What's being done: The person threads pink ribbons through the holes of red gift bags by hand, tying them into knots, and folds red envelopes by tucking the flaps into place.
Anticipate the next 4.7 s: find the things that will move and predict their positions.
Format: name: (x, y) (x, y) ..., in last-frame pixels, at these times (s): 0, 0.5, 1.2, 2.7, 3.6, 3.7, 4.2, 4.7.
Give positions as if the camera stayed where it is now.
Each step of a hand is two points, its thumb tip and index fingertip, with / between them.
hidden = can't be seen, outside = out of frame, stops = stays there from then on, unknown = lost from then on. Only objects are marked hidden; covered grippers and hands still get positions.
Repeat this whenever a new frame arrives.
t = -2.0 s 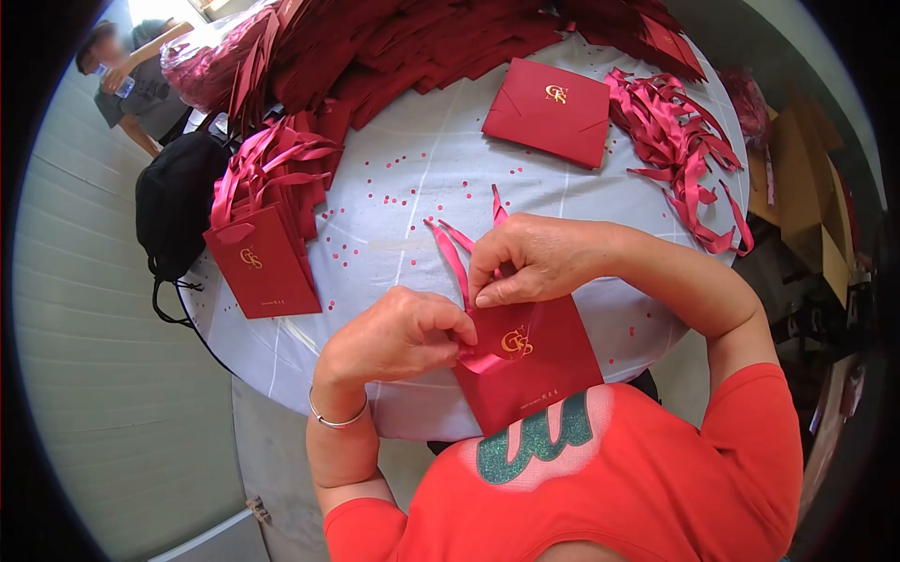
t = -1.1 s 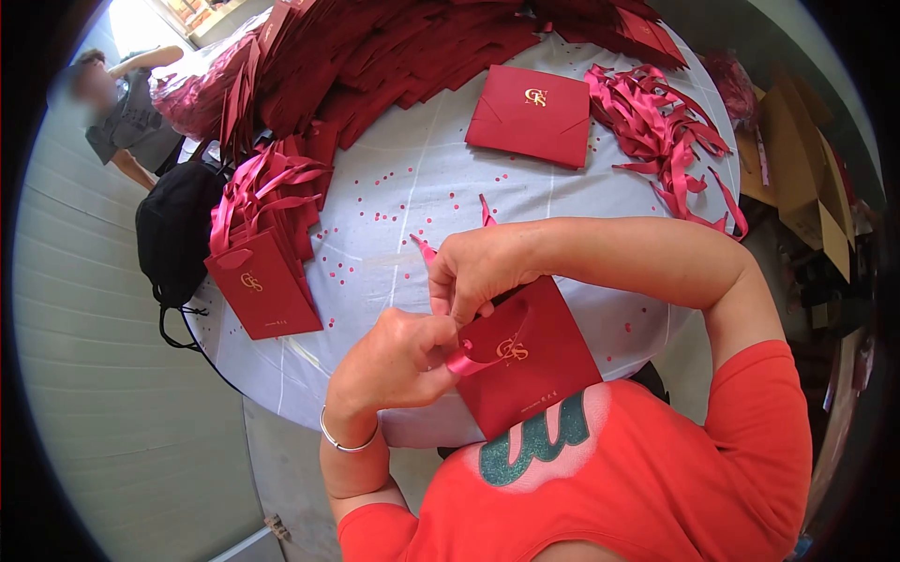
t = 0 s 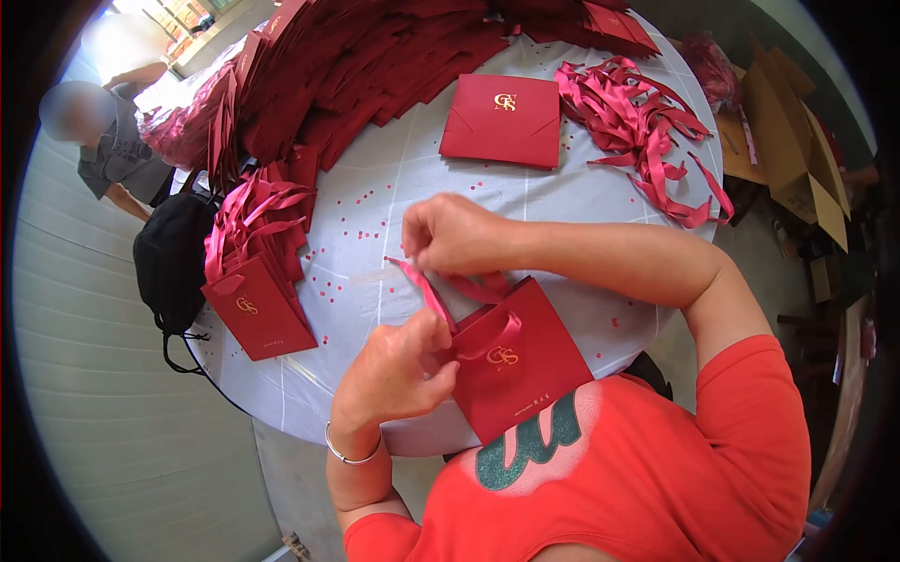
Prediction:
red gift bag with gold logo: (515, 360) (503, 355) (498, 352) (271, 327) (260, 334) stops
red gift bag with gold logo: (501, 119) (501, 119) (501, 119) (501, 119) (442, 192) (449, 194) (466, 177) (458, 277)
pink satin ribbon: (450, 306) (458, 320) (455, 318) (245, 281) (231, 304) stops
left hand: (448, 362)/(440, 344) (433, 350)/(421, 334) (410, 301)/(402, 314) (200, 316)/(199, 321) (386, 232)/(364, 181) (420, 216)/(406, 166) (472, 198)/(472, 169) (429, 219)/(414, 212)
right hand: (419, 265)/(418, 250) (465, 222)/(475, 214) (481, 304)/(488, 294) (329, 333)/(336, 315) (477, 242)/(463, 231) (479, 253)/(465, 244) (487, 259)/(485, 247) (575, 143)/(572, 140)

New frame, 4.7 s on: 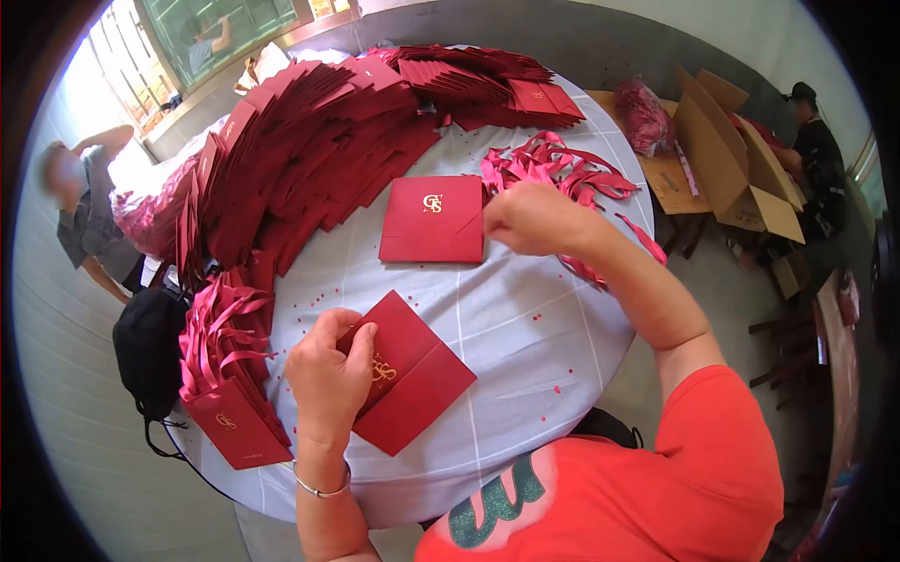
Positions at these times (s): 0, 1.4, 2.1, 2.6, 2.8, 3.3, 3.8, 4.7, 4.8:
red gift bag with gold logo: (399, 372) (450, 429) (454, 428) (462, 431) (455, 427) (469, 440) (481, 440) (470, 431) (469, 429)
pink satin ribbon: hidden (488, 286) (490, 291) (489, 281) (481, 276) (490, 372) (510, 360) (478, 377) (486, 373)
left hand: (367, 327)/(354, 321) (423, 374)/(441, 374) (441, 376)/(446, 376) (438, 372)/(445, 368) (434, 371)/(441, 369) (465, 390)/(452, 383) (472, 404)/(463, 397) (454, 380)/(444, 367) (454, 380)/(448, 366)
right hand: (495, 236)/(493, 233) (466, 370)/(462, 364) (463, 375)/(463, 370) (457, 367)/(456, 363) (450, 369)/(448, 360) (457, 367)/(476, 365) (472, 398)/(490, 391) (499, 366)/(501, 347) (524, 378)/(525, 360)

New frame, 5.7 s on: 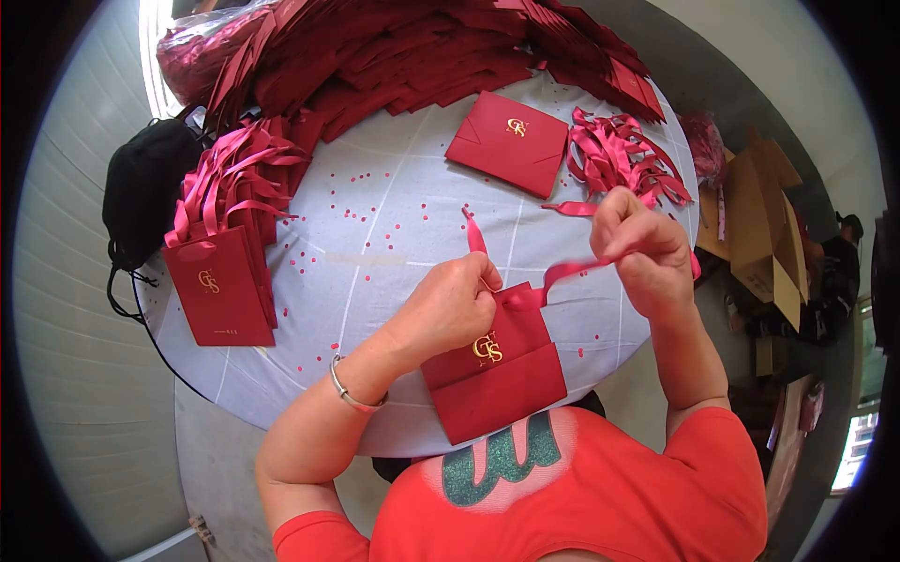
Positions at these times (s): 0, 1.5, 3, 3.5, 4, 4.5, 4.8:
red gift bag with gold logo: (492, 365) (492, 362) (477, 369) (478, 375) (495, 365) (514, 364) (515, 362)
pink satin ribbon: (551, 278) (520, 301) (470, 269) (470, 257) (507, 319) (525, 332) (527, 330)
left hand: (482, 295)/(487, 288) (439, 317)/(450, 318) (436, 314)/(439, 321) (438, 311)/(442, 319) (441, 328)/(456, 311) (460, 339)/(471, 332) (458, 340)/(471, 333)
right hand: (610, 267)/(612, 248) (530, 291)/(518, 281) (468, 326)/(462, 319) (458, 324)/(455, 317) (474, 276)/(477, 280) (471, 310)/(460, 299) (469, 331)/(441, 319)

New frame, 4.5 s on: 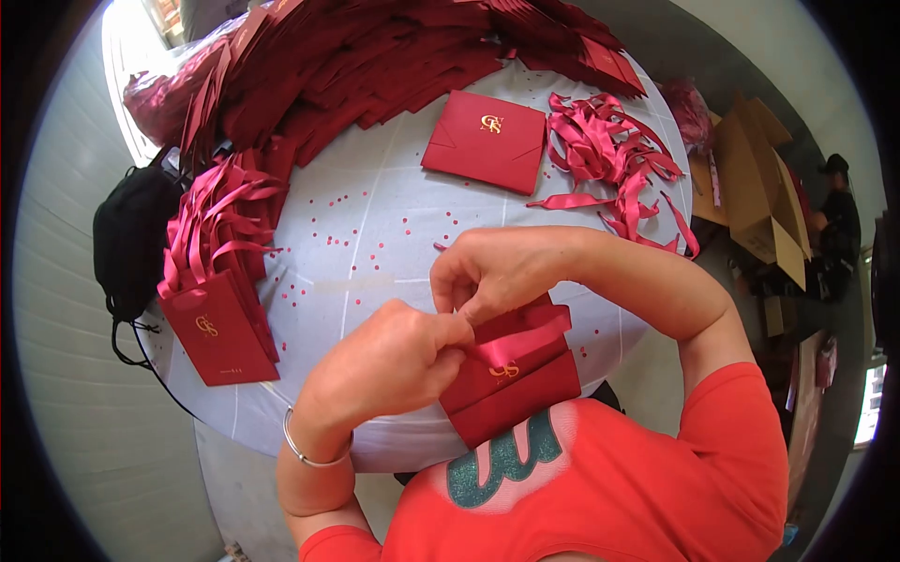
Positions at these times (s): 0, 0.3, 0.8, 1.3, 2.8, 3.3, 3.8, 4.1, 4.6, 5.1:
red gift bag with gold logo: (510, 377) (512, 374) (510, 378) (507, 375) (427, 379) (429, 379) (429, 379) (428, 380) (439, 382) (438, 377)
pink satin ribbon: (519, 343) (521, 341) (525, 350) (492, 305) (462, 321) (464, 319) (462, 320) (458, 321) (461, 321) (468, 317)
left hand: (452, 359)/(464, 351) (451, 360)/(464, 352) (448, 365)/(465, 359) (446, 365)/(452, 360) (394, 311)/(412, 303) (395, 310)/(410, 304) (390, 311)/(401, 300) (389, 320)/(400, 297) (425, 341)/(427, 294) (430, 326)/(403, 268)
right hand: (462, 327)/(450, 316) (462, 348)/(434, 337) (460, 354)/(430, 343) (438, 262)/(435, 245) (461, 235)/(459, 230) (485, 244)/(476, 243) (478, 248)/(476, 239) (484, 244)/(482, 236) (514, 263)/(517, 265) (486, 233)/(485, 236)

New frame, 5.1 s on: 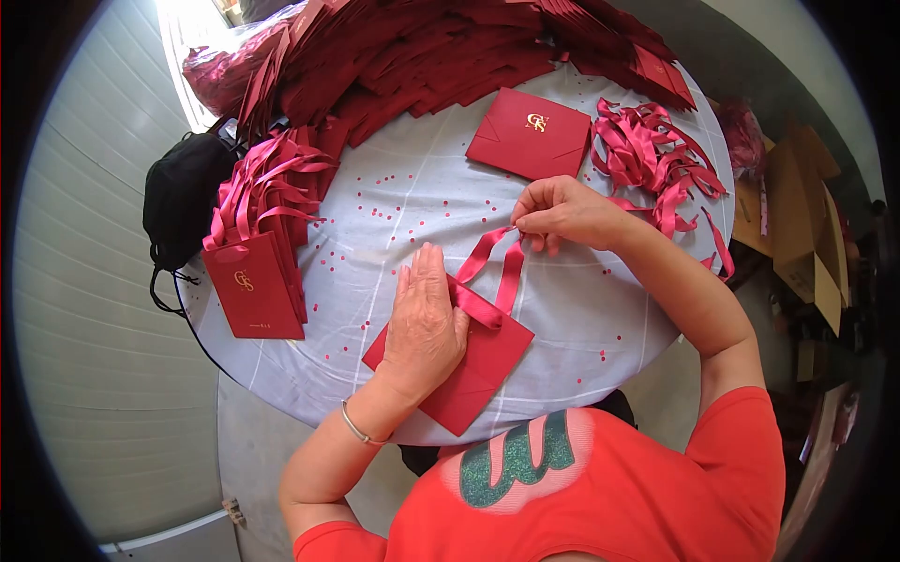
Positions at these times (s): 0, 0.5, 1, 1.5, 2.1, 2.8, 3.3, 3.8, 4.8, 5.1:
red gift bag with gold logo: (453, 357) (452, 353) (454, 350) (459, 338) (491, 315) (490, 320) (487, 325) (485, 320) (488, 336) (486, 341)
pink satin ribbon: (492, 305) (489, 300) (491, 304) (501, 295) (448, 220) (446, 212) stops
pink satin ribbon: hidden hidden hidden hidden hidden (550, 213) (634, 239) (627, 239) (607, 273) (523, 272)
left hand: (454, 308)/(434, 248) (459, 309)/(427, 246) (475, 326)/(436, 247) (513, 371)/(456, 277) (430, 341)/(409, 277) (472, 281)/(462, 258) (469, 280)/(466, 255) (462, 269)/(469, 255) (464, 278)/(474, 265) (467, 284)/(476, 267)
right hand: (518, 225)/(518, 228) (508, 214)/(507, 214) (517, 198)/(516, 195) (526, 188)/(524, 185) (496, 126)/(473, 108) (554, 222)/(559, 219) (488, 252)/(484, 248) (501, 267)/(499, 257) (494, 284)/(503, 282) (495, 275)/(496, 266)

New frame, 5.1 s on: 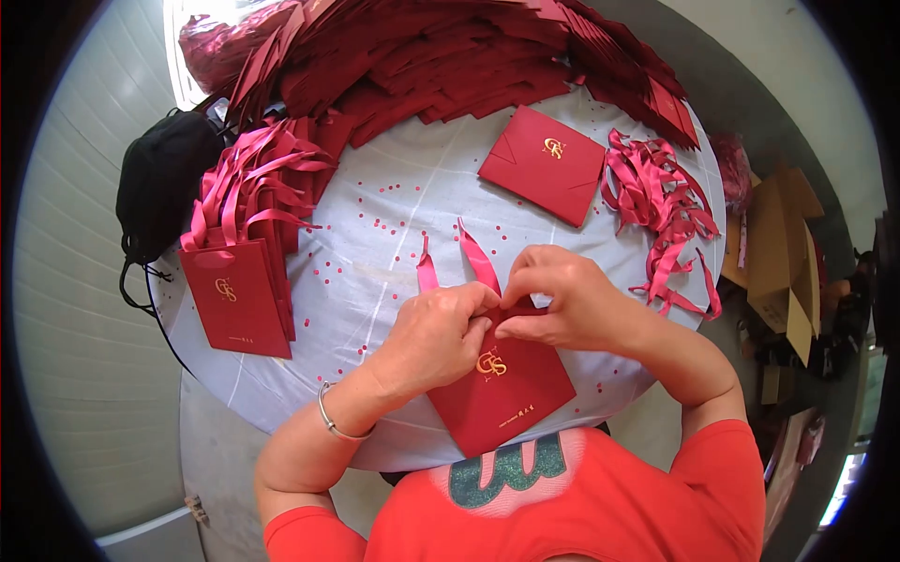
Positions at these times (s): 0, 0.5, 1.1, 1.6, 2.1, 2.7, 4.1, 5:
red gift bag with gold logo: (498, 378) (516, 384) (515, 382) (515, 384) (513, 389) (512, 393) (512, 393) (505, 395)
pink satin ribbon: (541, 312) (589, 326) (571, 336) (559, 330) (563, 329) (548, 348) (586, 349) (508, 317)
left hand: (481, 318)/(491, 300) (505, 341)/(503, 332) (504, 339)/(507, 323) (503, 338)/(509, 320) (504, 336)/(511, 320) (508, 334)/(509, 316) (509, 330)/(506, 315) (481, 327)/(492, 302)
right hand: (512, 311)/(514, 302) (506, 322)/(523, 316) (485, 260)/(493, 261) (477, 224)/(483, 226) (519, 249)/(521, 244) (563, 373)/(575, 351) (639, 387)/(634, 351) (523, 328)/(515, 318)

